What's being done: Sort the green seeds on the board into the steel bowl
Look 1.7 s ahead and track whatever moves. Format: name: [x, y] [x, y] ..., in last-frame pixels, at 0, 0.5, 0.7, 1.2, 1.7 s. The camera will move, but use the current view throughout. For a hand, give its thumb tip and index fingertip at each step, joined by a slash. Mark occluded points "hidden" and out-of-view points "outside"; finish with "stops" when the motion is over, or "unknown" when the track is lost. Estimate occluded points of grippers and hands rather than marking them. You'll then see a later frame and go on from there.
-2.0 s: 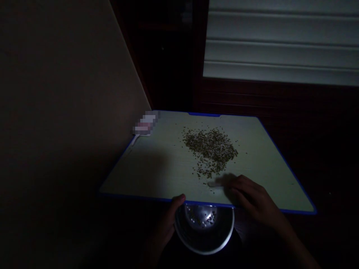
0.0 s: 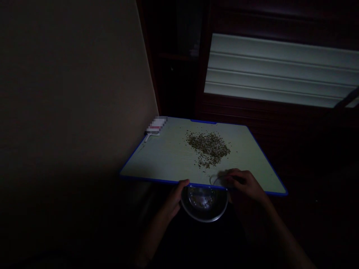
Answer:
small clear plastic spoon: [218, 177] [216, 171] [215, 171] [213, 172] [212, 171]
right hand: [228, 179]/[225, 180] [226, 176]/[221, 172] [226, 176]/[221, 172] stops

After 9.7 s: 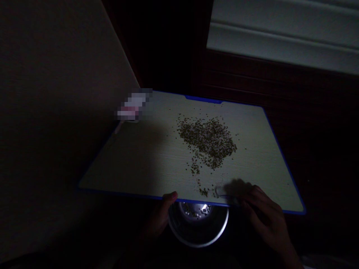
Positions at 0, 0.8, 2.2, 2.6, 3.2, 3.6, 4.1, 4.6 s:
small clear plastic spoon: [227, 194] [224, 195] [223, 194] [220, 186] [225, 194] stops
right hand: [245, 207]/[239, 199] [241, 209]/[234, 201] [240, 207]/[234, 198] [236, 199]/[230, 192] [242, 206]/[236, 199] [240, 205]/[234, 199] [240, 209]/[232, 203] [240, 207]/[233, 199]

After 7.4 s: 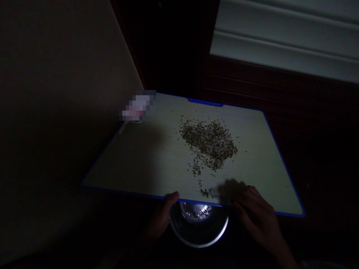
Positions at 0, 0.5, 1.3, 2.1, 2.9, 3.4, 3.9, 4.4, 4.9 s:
small clear plastic spoon: [220, 194] [221, 199] [218, 184] [218, 194] [218, 196] [218, 198] [216, 195] [216, 198] [217, 192]
right hand: [237, 208]/[231, 201] [237, 212]/[231, 207] [234, 197]/[229, 191] [233, 207]/[227, 202] [233, 208]/[226, 203] [232, 210]/[225, 202] [231, 207]/[223, 199] [231, 211]/[223, 203] [233, 206]/[226, 198]

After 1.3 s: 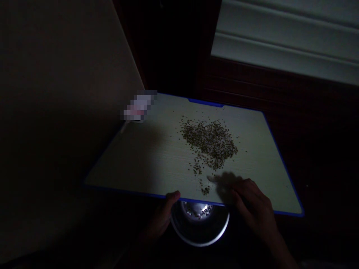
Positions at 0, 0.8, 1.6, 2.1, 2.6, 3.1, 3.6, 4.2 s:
small clear plastic spoon: [219, 183] [218, 194] [218, 195] [218, 197] [217, 194] [216, 197] [218, 192] [220, 187]
right hand: [234, 196]/[229, 190] [233, 206]/[227, 201] [233, 207]/[226, 202] [233, 209]/[225, 201] [231, 206]/[224, 198] [232, 209]/[223, 202] [233, 205]/[226, 197] [234, 203]/[230, 197]

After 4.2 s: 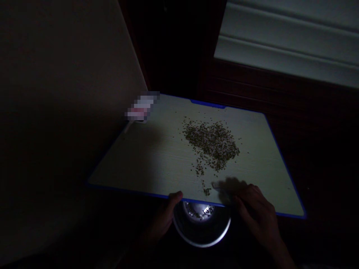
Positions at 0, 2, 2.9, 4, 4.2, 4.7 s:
small clear plastic spoon: [223, 188] [219, 198] [219, 194] [216, 199] [215, 197] [220, 184]
right hand: [236, 203]/[232, 198] [234, 210]/[225, 202] [234, 206]/[226, 200] [233, 211]/[224, 205] [230, 210]/[222, 203] [235, 197]/[231, 193]

